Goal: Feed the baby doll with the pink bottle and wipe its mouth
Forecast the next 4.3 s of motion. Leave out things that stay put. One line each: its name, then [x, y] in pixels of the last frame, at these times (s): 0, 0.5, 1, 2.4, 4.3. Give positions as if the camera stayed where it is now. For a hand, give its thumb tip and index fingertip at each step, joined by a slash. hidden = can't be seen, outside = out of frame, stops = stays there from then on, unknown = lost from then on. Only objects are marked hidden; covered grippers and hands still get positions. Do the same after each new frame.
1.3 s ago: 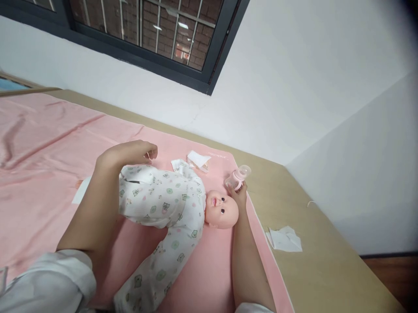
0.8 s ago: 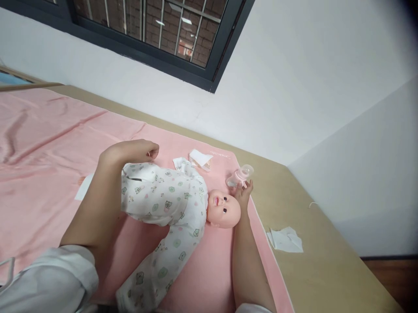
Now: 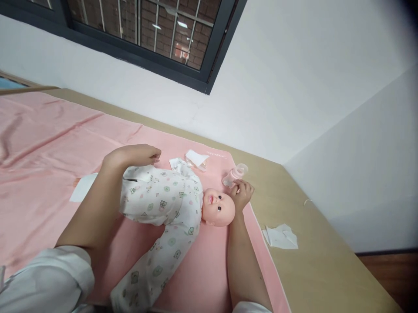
pink baby bottle: [233, 177] [233, 178] [233, 180] [212, 170] [162, 154]
clear bottle cap: [241, 170] [243, 171] [245, 172] [230, 167] [233, 184]
left hand: [153, 162]/[148, 160] [196, 171]/[181, 175] [220, 185]/[215, 187] [209, 175]/[217, 160] [160, 156]/[156, 146]

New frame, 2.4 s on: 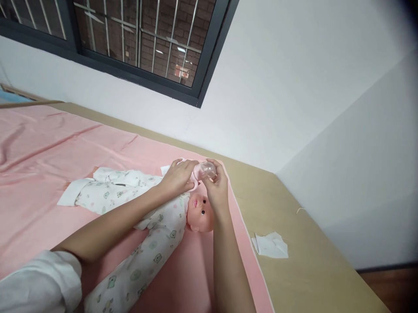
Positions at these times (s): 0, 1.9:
pink baby bottle: [195, 174] [152, 161]
clear bottle cap: [209, 170] [221, 191]
left hand: [193, 179]/[200, 165] [150, 163]/[147, 153]
right hand: [201, 170]/[206, 161] [218, 191]/[222, 184]

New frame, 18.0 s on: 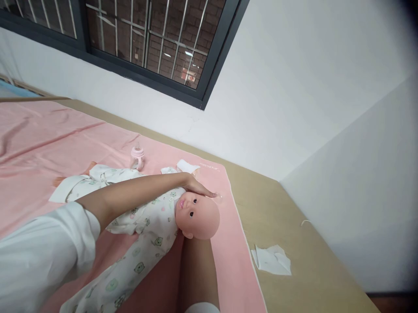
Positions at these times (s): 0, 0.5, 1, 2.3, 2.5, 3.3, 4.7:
white tissue: [187, 166] [187, 166] [187, 166] [192, 169] [192, 171] [193, 192] [178, 216]
right hand: [206, 237]/[190, 240] [221, 183]/[211, 181] [227, 184]/[218, 182] [210, 184]/[204, 184] [220, 183]/[216, 179] [204, 178]/[203, 166] [203, 190]/[199, 185]

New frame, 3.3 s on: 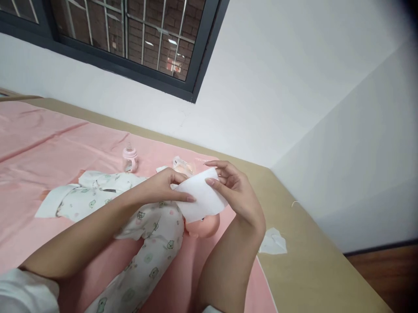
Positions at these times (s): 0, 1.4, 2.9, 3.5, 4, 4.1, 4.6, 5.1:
white tissue: [201, 194] [184, 216] [186, 208] [187, 210] [188, 211] [187, 210] [183, 216] [182, 217]
left hand: [196, 200]/[196, 195] [187, 207]/[178, 207] [180, 196]/[188, 199] [183, 197]/[191, 204] [184, 200]/[190, 206] [183, 199]/[190, 205] [179, 207]/[183, 211] [183, 209]/[177, 208]
right hand: [208, 177]/[206, 165] [203, 186]/[198, 181] stops

